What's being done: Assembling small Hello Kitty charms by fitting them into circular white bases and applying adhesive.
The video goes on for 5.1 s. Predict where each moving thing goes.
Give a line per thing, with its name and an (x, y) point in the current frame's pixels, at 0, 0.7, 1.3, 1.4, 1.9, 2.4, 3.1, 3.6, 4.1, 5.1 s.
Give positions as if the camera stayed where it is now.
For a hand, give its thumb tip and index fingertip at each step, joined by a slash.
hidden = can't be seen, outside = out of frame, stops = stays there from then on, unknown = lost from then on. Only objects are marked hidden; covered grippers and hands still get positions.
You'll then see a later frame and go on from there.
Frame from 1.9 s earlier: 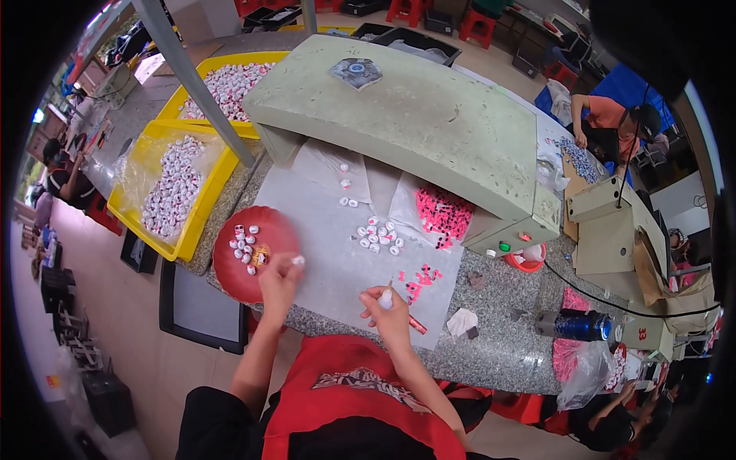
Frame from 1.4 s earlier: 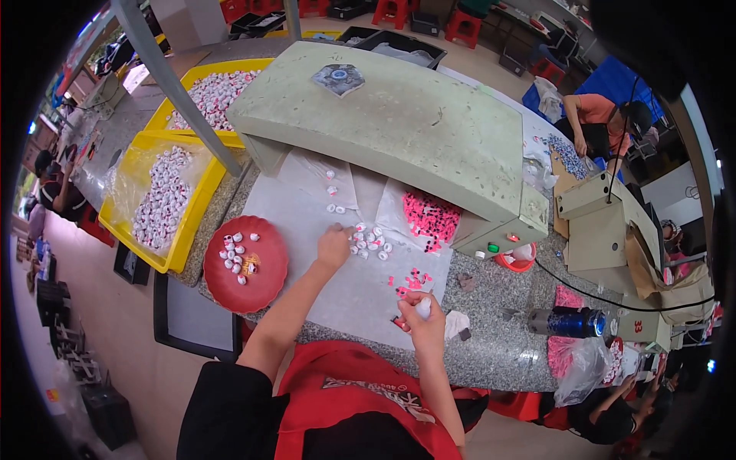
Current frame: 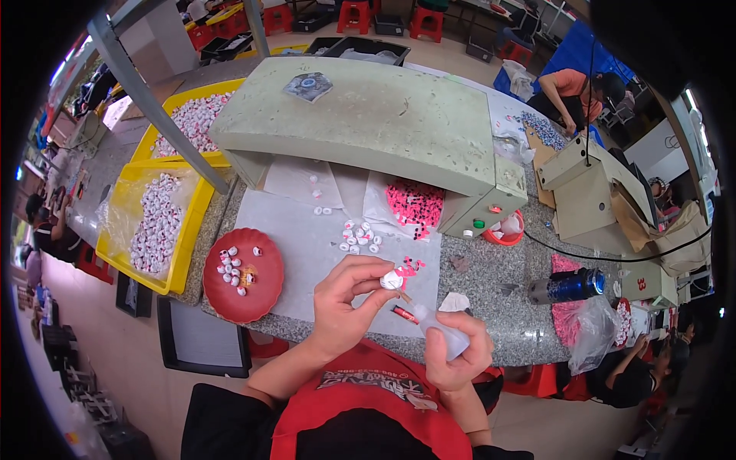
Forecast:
translucent glue squeeze bottle: (444, 335) (445, 338) (451, 341) (450, 341) (429, 289) (401, 296) (378, 304) (443, 282) (434, 299) (431, 290)
white Hello Kitty charm: (392, 279) (391, 281) (387, 280) (389, 282) (387, 269) (377, 265) (360, 268) (379, 262) (393, 284) (390, 274)
left hand: (389, 290)/(386, 267) (385, 294)/(387, 267) (382, 298)/(382, 266) (382, 297)/(383, 265) (382, 284)/(380, 257) (375, 279)/(372, 254) (356, 282)/(352, 260) (379, 277)/(377, 249) (384, 296)/(392, 273) (386, 282)/(393, 263)
right hand: (432, 327)/(448, 312) (433, 330)/(443, 319) (439, 332)/(450, 321) (437, 334)/(448, 323) (416, 290)/(418, 284) (397, 298)/(401, 292) (381, 307)/(380, 299) (407, 279)/(410, 271) (400, 295)/(407, 279) (399, 282)/(404, 271)

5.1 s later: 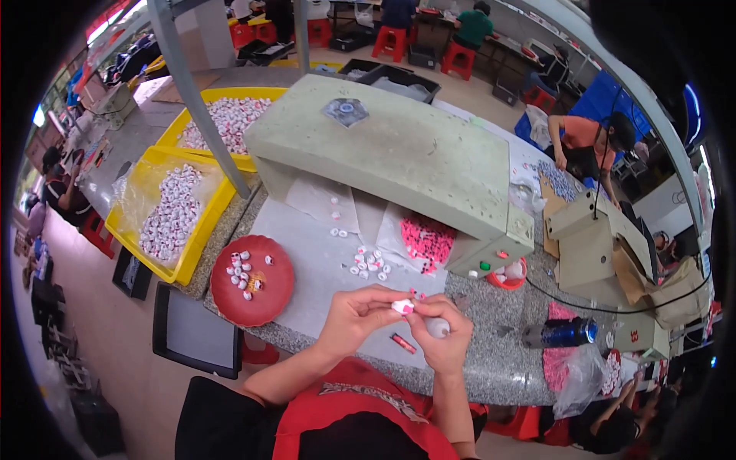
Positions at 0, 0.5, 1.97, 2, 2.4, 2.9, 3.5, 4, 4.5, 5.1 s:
translucent glue squeeze bottle: (437, 327) (436, 333) (409, 323) (412, 325) (424, 321) (440, 368) (437, 368) (442, 370) (445, 368) (409, 325)
white Hello Kitty charm: (335, 231) (335, 231) (334, 236) (335, 237) (375, 277) (384, 290) (398, 311) (400, 314) (400, 313) (393, 298)
left hand: (398, 314)/(406, 298) (400, 321)/(408, 303) (334, 243)/(331, 235) (336, 242)/(332, 234) (370, 280)/(373, 267) unknown
right hand: (408, 315)/(416, 306) (408, 326)/(416, 311) (388, 320)/(393, 317) (392, 322)/(396, 318) (412, 323)/(429, 304) (426, 363)/(442, 348) (425, 363)/(437, 350) (429, 364)/(440, 352) (433, 363)/(443, 350) (402, 328)/(410, 322)

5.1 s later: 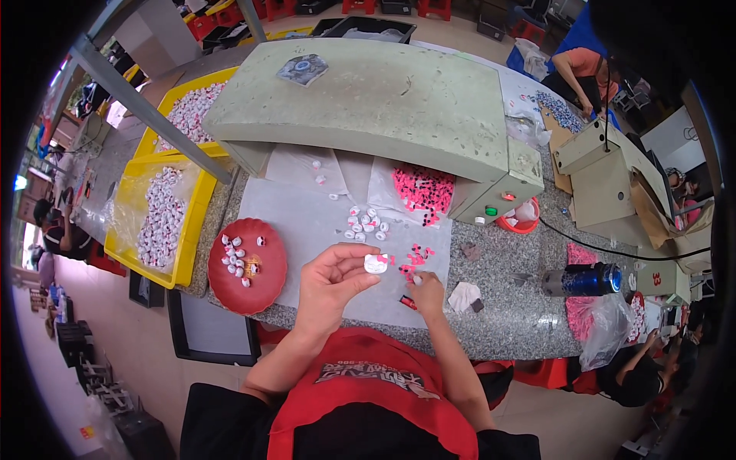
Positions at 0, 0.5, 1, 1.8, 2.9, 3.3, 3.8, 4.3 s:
translucent glue squeeze bottle: (417, 279) (416, 273) (442, 308) (436, 310) (420, 305) (370, 283) (421, 285) (458, 283)
white Hello Kitty charm: (376, 263) (374, 275) (390, 286) (393, 295) (383, 302) (282, 259) hidden hidden
left hand: (374, 280)/(370, 250) (374, 292)/(370, 262) (384, 296)/(387, 273) (385, 300)/(394, 286) (373, 312)/(372, 296) (287, 267)/(284, 259) (360, 214)/(353, 203) (380, 256)/(380, 248)
right hand: (409, 283)/(418, 276) (411, 275)/(419, 273) (401, 295)/(406, 288) (401, 305)/(405, 291) (384, 307)/(386, 294) (346, 287)/(353, 278) (402, 289)/(414, 272) (452, 284)/(468, 270)

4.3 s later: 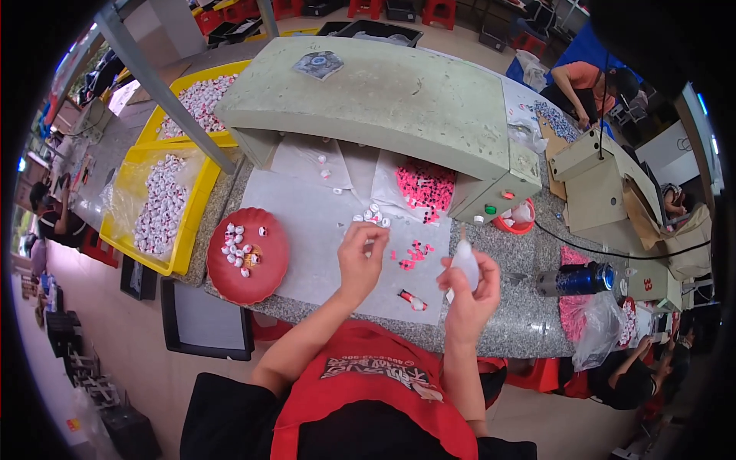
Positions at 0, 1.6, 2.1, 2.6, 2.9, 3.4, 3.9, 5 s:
translucent glue squeeze bottle: (465, 267) (491, 291) (466, 339) (454, 337) (450, 341) (454, 339) (460, 342) (406, 261)
white Hello Kitty charm: (370, 240) (406, 252) (399, 271) (394, 274) (394, 273) (396, 276) (395, 275) (372, 252)
left hand: (387, 243)/(387, 235) (400, 262)/(411, 237) (396, 284)/(396, 254) (393, 287)/(390, 258) (390, 286)/(392, 259) (394, 291)/(394, 259) (390, 291)/(391, 259) (371, 265)/(368, 239)
right hand: (459, 267)/(473, 254) (471, 297)/(482, 286) (446, 338)/(463, 319) (433, 327)/(453, 313) (429, 331)/(447, 319) (434, 331)/(450, 317) (439, 330)/(455, 318) (404, 262)/(408, 257)

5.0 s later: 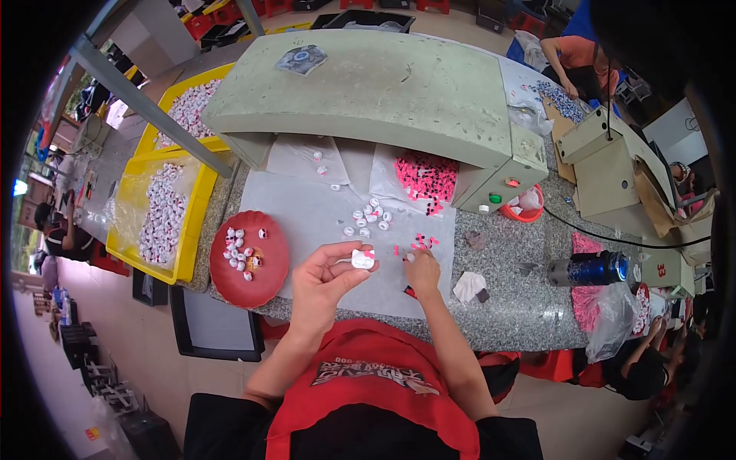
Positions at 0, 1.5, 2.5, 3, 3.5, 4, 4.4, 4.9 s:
translucent glue squeeze bottle: (411, 258) (436, 306) (434, 307) (408, 296) (402, 272) (432, 275) (441, 307) (432, 341)
white Hello Kitty charm: (363, 259) (387, 287) (388, 292) (365, 292) hidden hidden hidden hidden
white Hello Kitty charm: hidden hidden hidden hidden hidden (369, 240) (351, 258) (366, 273)
left hand: (363, 273)/(359, 245) (379, 298)/(386, 279) (378, 303)/(376, 268) (362, 302)/(360, 285) (311, 239)/(307, 225) (367, 235)/(374, 230) (353, 271)/(346, 241) (368, 291)/(359, 259)
right hand: (408, 259)/(412, 254) (397, 299)/(402, 285) (394, 303)/(402, 285) (372, 297)/(373, 287) (377, 273)/(380, 268) (414, 274)/(421, 250) (429, 312)/(443, 284) (412, 335)/(427, 318)

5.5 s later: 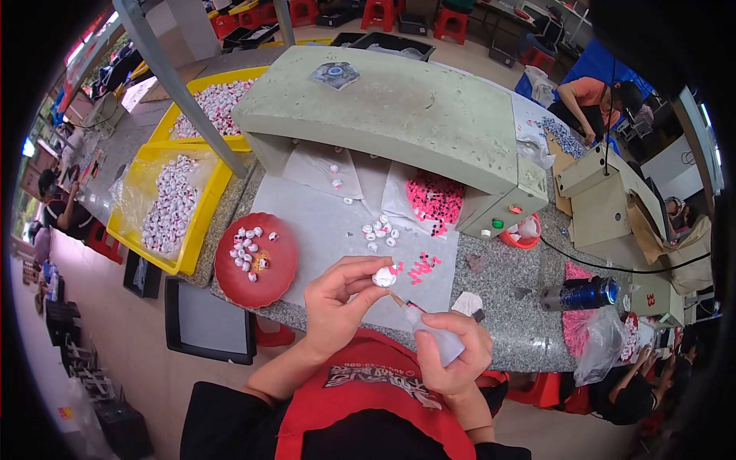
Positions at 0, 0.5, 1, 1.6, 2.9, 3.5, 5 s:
translucent glue squeeze bottle: (438, 337) (444, 339) (448, 340) (454, 275) (447, 310) (442, 308) (394, 290)
white Hello Kitty charm: (384, 276) (384, 278) (384, 280) (382, 265) (404, 290) (406, 282) (269, 259)
left hand: (381, 290)/(383, 263) (381, 295)/(379, 264) (381, 298)/(380, 265) (379, 280)/(378, 252) (397, 302)/(407, 277) (399, 289)/(406, 271) (280, 257)/(274, 246)
right hand: (423, 332)/(432, 317) (426, 334)/(435, 319) (428, 333)/(440, 321) (449, 271)/(447, 263) (409, 303)/(417, 288) (412, 292)/(420, 280) (370, 289)/(376, 285)

